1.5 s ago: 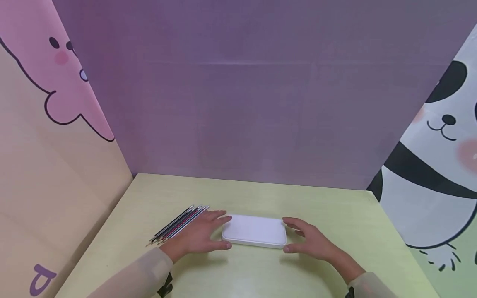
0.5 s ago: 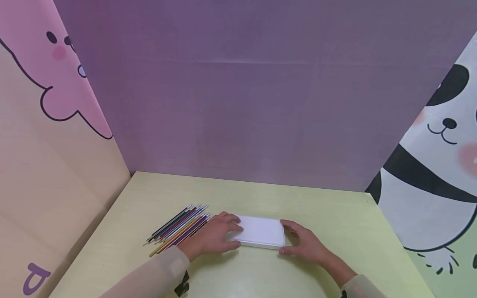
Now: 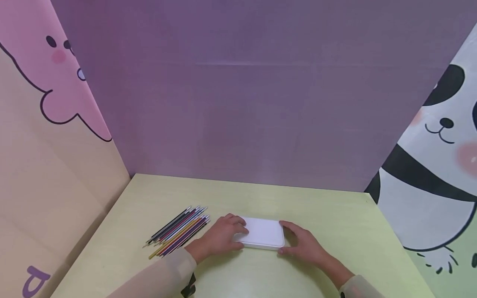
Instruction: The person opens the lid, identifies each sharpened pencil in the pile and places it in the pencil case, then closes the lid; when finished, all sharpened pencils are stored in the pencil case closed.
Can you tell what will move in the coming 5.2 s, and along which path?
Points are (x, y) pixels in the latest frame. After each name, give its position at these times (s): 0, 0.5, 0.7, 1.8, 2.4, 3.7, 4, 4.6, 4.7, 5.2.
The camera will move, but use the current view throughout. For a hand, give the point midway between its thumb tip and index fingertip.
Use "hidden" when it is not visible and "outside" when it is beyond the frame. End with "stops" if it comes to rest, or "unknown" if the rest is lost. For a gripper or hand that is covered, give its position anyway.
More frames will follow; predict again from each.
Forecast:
white plastic pencil case: (253, 233) (255, 232) (255, 233) (254, 230) (254, 230) (252, 232) (252, 232) (250, 227) (250, 225) (250, 222)
left hand: (255, 235) (257, 234) (259, 234) (262, 232) (259, 232) (244, 230) (239, 224) (238, 201) (238, 199) (239, 192)

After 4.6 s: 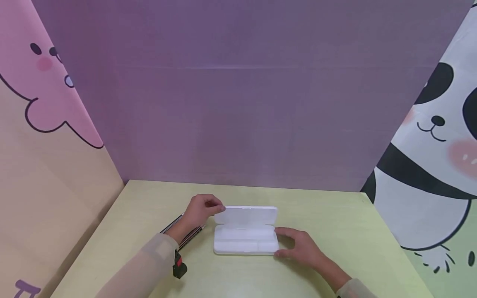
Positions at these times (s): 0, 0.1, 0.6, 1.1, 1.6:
left hand: (233, 205) (233, 203) (234, 196) stops

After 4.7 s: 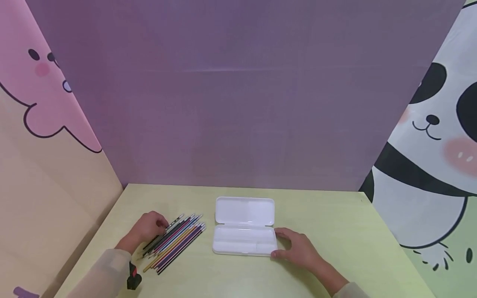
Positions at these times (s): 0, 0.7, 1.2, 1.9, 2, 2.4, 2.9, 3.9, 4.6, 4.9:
black and white patterned pencil: (163, 231) (182, 223) (227, 217) (247, 232) (246, 234) (246, 238) stops
left hand: (178, 225) (198, 218) (238, 214) (257, 230) (257, 232) (257, 235) (257, 235) (245, 229) (205, 216) (193, 218)

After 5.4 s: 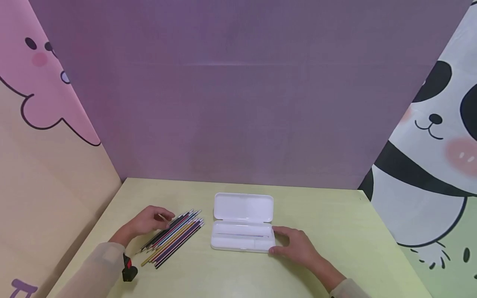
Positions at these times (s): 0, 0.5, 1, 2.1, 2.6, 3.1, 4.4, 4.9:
dark green pencil: (160, 233) (160, 233) (161, 230) (167, 219) (208, 212) (239, 216) (244, 235) (244, 235)
left hand: (184, 218) (182, 221) (181, 221) (189, 209) (227, 206) (255, 212) (259, 230) (258, 229)

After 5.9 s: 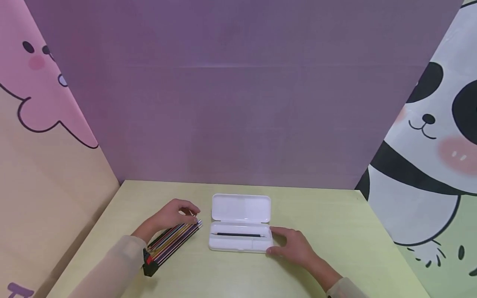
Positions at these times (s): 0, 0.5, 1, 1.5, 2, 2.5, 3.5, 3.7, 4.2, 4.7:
black pencil: hidden (162, 234) (162, 234) (162, 234) (163, 232) (162, 230) (202, 211) (218, 210) (241, 218) (243, 227)
left hand: (209, 214) (190, 219) (186, 221) (183, 221) (183, 220) (182, 221) (219, 205) (234, 205) (254, 213) (254, 223)

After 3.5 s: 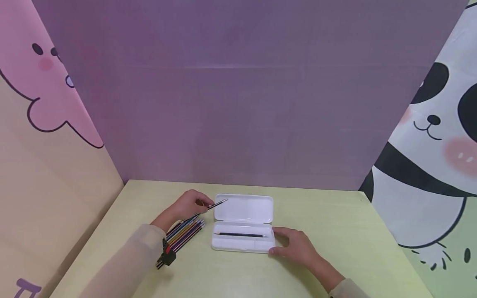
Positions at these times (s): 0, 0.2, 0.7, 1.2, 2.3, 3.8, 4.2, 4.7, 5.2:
black pencil: (205, 210) (221, 209) (243, 218) (246, 227) (246, 233) stops
left hand: (222, 205) (237, 205) (256, 213) (257, 223) (256, 229) (183, 216) (185, 218) (186, 224) (186, 223)

